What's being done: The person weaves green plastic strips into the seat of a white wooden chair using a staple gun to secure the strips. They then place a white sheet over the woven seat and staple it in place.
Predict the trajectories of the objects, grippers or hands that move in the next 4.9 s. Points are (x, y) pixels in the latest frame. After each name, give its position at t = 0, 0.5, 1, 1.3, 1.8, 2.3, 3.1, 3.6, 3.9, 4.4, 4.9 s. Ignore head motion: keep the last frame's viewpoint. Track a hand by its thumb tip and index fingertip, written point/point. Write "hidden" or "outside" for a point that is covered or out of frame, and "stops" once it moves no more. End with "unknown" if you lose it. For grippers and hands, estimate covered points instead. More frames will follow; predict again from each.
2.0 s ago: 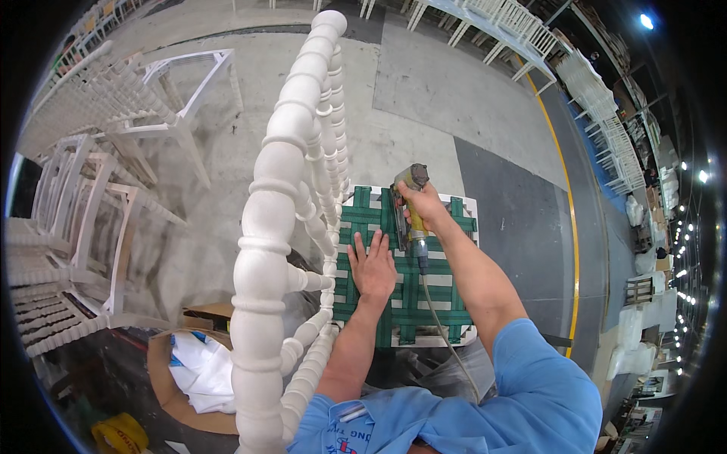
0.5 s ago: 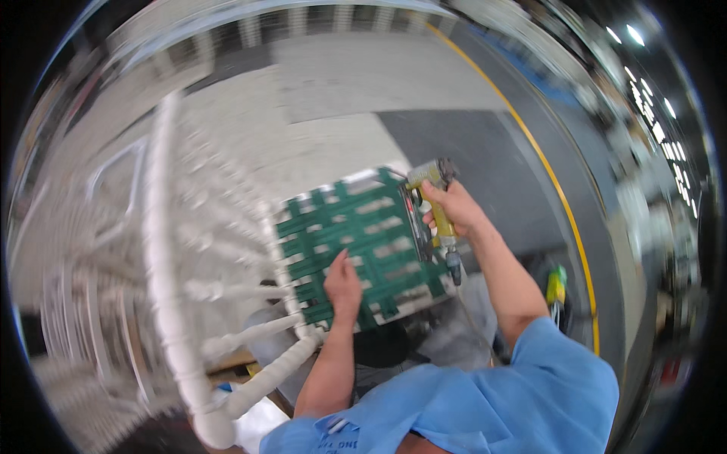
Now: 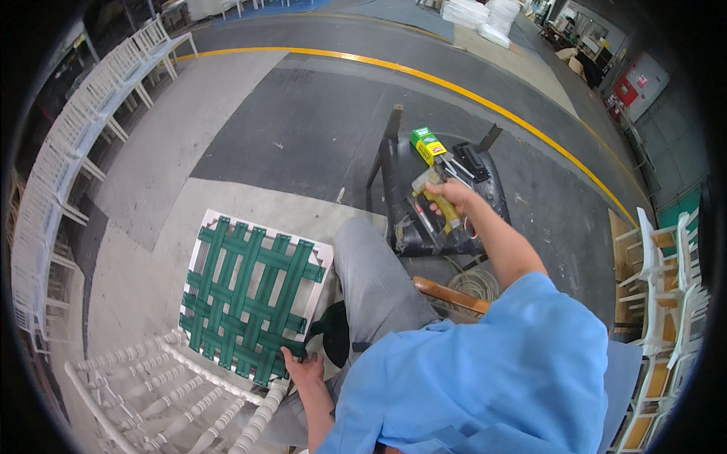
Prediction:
yellow pneumatic staple gun: (438, 204) (452, 226) (452, 226) (452, 226) (452, 226) (452, 226) (465, 232) (358, 295) (318, 326) stops
long green webbing strip: (293, 347) (295, 326) (315, 335) (328, 339) (320, 335) (325, 342) (307, 332) (314, 325) (314, 321) stops
left hand: (278, 345)/(294, 347) (286, 325)/(289, 325) (319, 333)/(322, 335) (343, 338)/(348, 340) (305, 332)/(315, 322) (287, 335)/(287, 329) (290, 331)/(292, 327) (290, 325)/(292, 320) (290, 326)/(293, 321) (289, 326)/(292, 319) (295, 321)/(302, 314)
right hand: (422, 185)/(424, 189) (443, 191)/(450, 186) (318, 316)/(319, 310) (317, 347)/(322, 341) (324, 333)/(318, 328) (312, 330)/(311, 326) (455, 232)/(459, 226) (345, 295)/(345, 284) (298, 341)/(301, 329) stops

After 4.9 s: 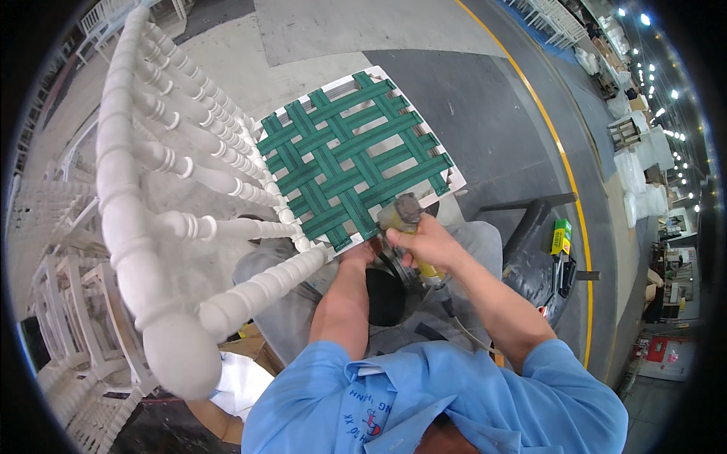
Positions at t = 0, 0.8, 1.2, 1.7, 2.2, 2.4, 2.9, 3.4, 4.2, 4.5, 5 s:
yellow pneumatic staple gun: (415, 238) (420, 237) (406, 235) (393, 241) (523, 255) (531, 285) (525, 280) stops
red and white handled scissors: (545, 308) (545, 308) (545, 308) (545, 308) (545, 308) (545, 308) (532, 302) (538, 309) (376, 245) (475, 234) (537, 296)
long green webbing strip: (369, 233) (359, 239) (354, 230) (353, 234) (351, 243) (348, 266) (351, 246) (338, 279) (329, 264) (340, 240) (362, 194)
left hand: (350, 220)/(364, 221) (353, 231)/(355, 234) (341, 214)/(350, 217) (340, 211)/(347, 217) (350, 220)/(354, 219) (347, 229)/(351, 240) (332, 214)/(343, 223) (336, 249)/(338, 255) (322, 241)/(329, 244) (323, 217)/(330, 216) (332, 163)/(336, 155)
right hand: (388, 233)/(391, 231) (393, 227)/(394, 228) (377, 232)/(382, 229) (365, 240)/(374, 237) (522, 231)/(514, 234) (540, 261)/(531, 264) (524, 304)/(539, 301) (531, 310)/(536, 298) (375, 251)/(361, 236) (462, 227)/(473, 209) (527, 269)/(535, 263)

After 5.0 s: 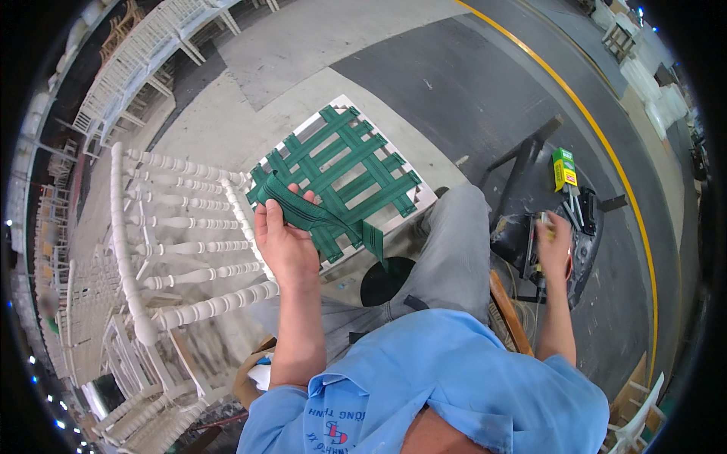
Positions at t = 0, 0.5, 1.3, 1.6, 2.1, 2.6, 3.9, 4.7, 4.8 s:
white wooden spindle chair with green woven seat: (295, 204) (295, 204) (295, 204) (286, 228) (293, 212) stops
long green webbing strip: (304, 213) (313, 248) (326, 238) (359, 261) (374, 228) (372, 209) (339, 166) (326, 148) (325, 148)
left hand: (268, 201)/(274, 192) (270, 254)/(273, 238) (295, 196)/(310, 194) (343, 235)/(356, 230) (362, 209)/(368, 205) (385, 229)/(386, 221) (317, 175)/(317, 174) (316, 141)/(320, 145) (315, 141)/(320, 145)
right hand: (540, 224)/(548, 214) (368, 225)/(359, 229) (383, 232)/(382, 230) (384, 190)/(398, 188) (377, 186)/(378, 186) (354, 182)/(360, 185) (331, 135)/(334, 139) (327, 138)/(326, 133) (326, 137)/(325, 133)

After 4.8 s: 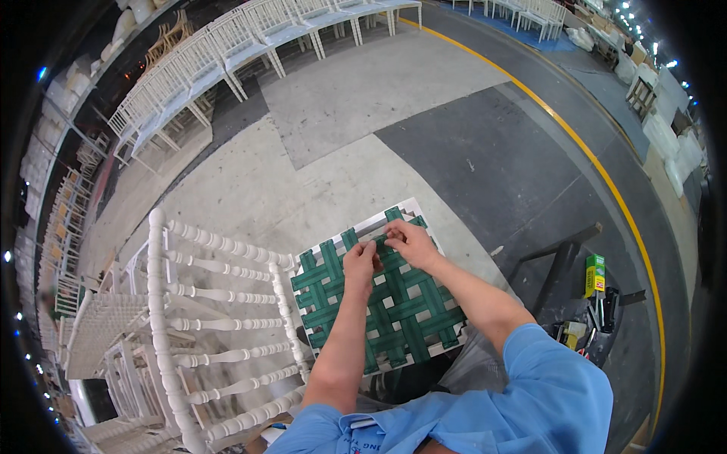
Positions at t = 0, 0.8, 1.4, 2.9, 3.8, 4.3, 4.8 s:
yellow pneumatic staple gun: (571, 336) (571, 336) (571, 336) (400, 223) (383, 226) (383, 227) (431, 228)
long green webbing strip: (384, 250) (385, 236) (392, 248) (397, 262) (399, 269) (399, 269) (404, 274)
left hand: (374, 239)/(378, 244) (376, 234)/(371, 225) (385, 237)/(372, 219) (387, 235)/(375, 218) (380, 236)/(379, 230) stops
right hand: (388, 241)/(387, 234) (381, 214)/(382, 214) (412, 202)/(411, 201) (385, 209)/(391, 209) (368, 216)/(374, 218) (370, 218)/(376, 219) (425, 212)/(429, 211)

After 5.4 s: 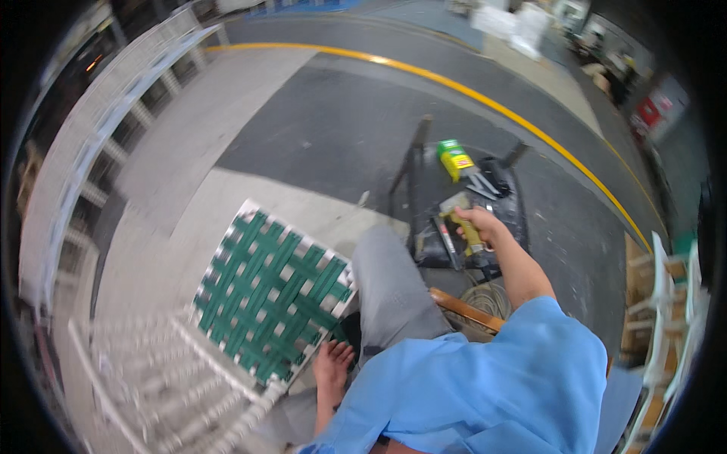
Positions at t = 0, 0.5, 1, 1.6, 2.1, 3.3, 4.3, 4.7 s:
yellow pneumatic staple gun: (463, 230) (494, 245) (494, 245) (494, 245) (494, 245) (494, 245) (408, 288) (369, 306)
long green webbing strip: (325, 320) (331, 323) (338, 324) (358, 325) (343, 315) (336, 325) (350, 305) (354, 302)
left hand: (321, 335)/(334, 335) (307, 323)/(313, 315) (332, 321)/(322, 319) (374, 332)/(373, 335) (339, 320)/(354, 312) (319, 302)/(329, 294) (317, 290)/(324, 281) (323, 296)/(330, 288)
right hand: (458, 206)/(458, 211) (471, 200)/(474, 195) (386, 279)/(380, 271) (341, 325)/(349, 319) (361, 320)/(361, 314) (382, 305)/(381, 305) (385, 291)/(389, 285) (345, 315)/(354, 313)

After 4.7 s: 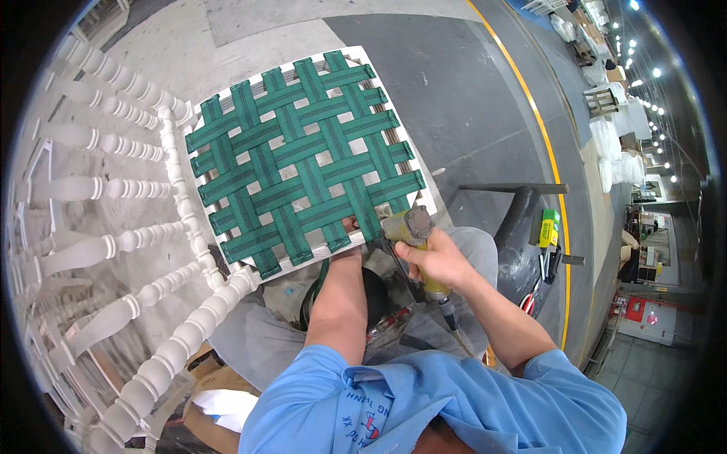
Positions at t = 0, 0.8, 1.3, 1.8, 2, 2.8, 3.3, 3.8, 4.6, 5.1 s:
yellow pneumatic staple gun: (418, 252) (419, 266) (492, 291) (453, 275) (439, 263) (440, 293) (582, 313) (591, 309) stops
red and white handled scissors: (530, 299) (530, 299) (530, 299) (530, 299) (530, 299) (530, 299) (530, 299) (531, 304) (438, 242) (422, 236)
long green webbing strip: (369, 229) (369, 225) (372, 242) (354, 225) (352, 223) (349, 222) (354, 244) (362, 269) (360, 253) (364, 257)
left hand: (342, 200)/(355, 197) (347, 200)/(357, 198) (371, 260)/(369, 247) (354, 204)/(359, 216) (354, 200)/(360, 213) (353, 198)/(359, 208) (363, 240)/(348, 227) (367, 256)/(365, 254) (361, 222)/(369, 229) (363, 237)/(368, 230)
right hand: (395, 245)/(399, 249) (396, 255)/(397, 250) (451, 251)/(446, 247) (404, 245)/(401, 242) (395, 238)/(394, 236) (397, 245)/(394, 240) (540, 266)/(529, 266) (521, 299)/(531, 291) (426, 254)/(427, 225) (413, 236)/(410, 212)

